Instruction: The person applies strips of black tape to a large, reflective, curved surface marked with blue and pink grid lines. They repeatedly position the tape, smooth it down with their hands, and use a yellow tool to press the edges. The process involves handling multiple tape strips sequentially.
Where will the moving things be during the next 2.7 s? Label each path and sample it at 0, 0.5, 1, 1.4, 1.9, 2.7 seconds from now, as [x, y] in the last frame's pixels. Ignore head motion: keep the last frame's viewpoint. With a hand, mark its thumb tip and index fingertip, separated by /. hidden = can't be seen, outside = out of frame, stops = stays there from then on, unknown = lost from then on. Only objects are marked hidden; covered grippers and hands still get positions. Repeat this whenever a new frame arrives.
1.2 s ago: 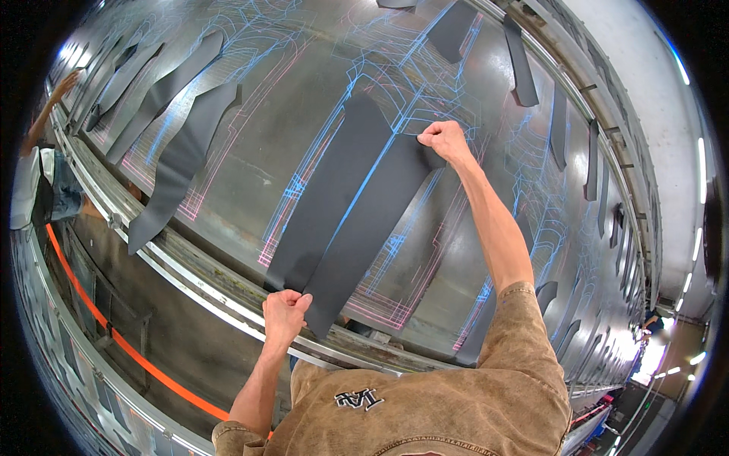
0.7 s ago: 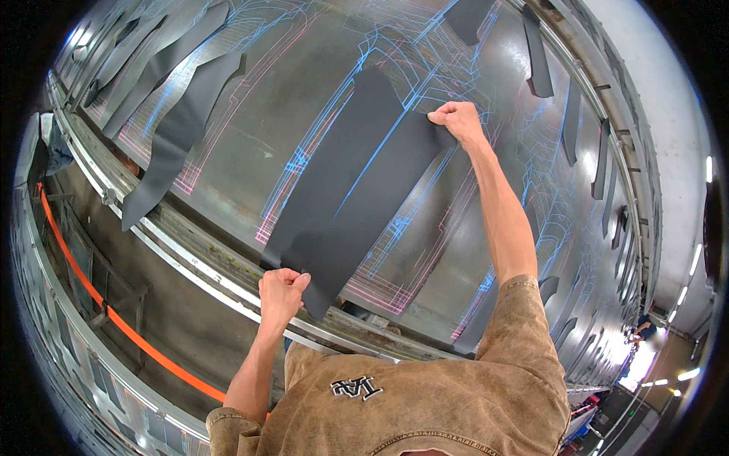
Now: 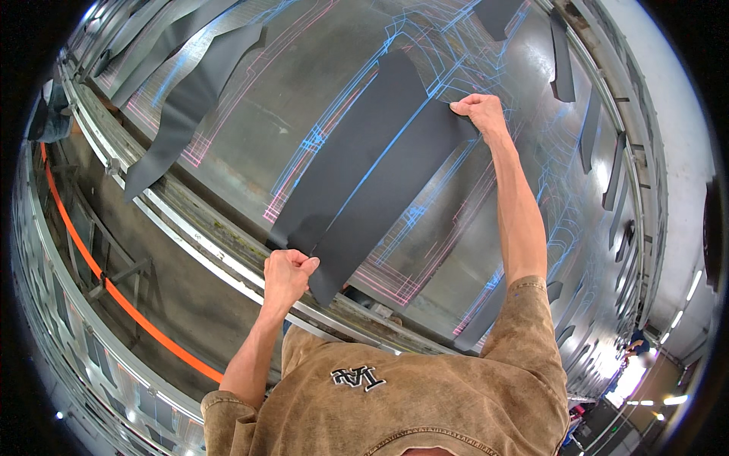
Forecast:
left hand: [314, 260]/[309, 267] [314, 261]/[308, 268] [314, 261]/[307, 269] [314, 261]/[308, 269] [315, 260]/[307, 268] [311, 258]/[288, 251]
right hand: [453, 106]/[459, 109] [452, 109]/[458, 109] [451, 109]/[457, 111] [451, 108]/[457, 111] [437, 115]/[452, 100] [360, 201]/[369, 151]

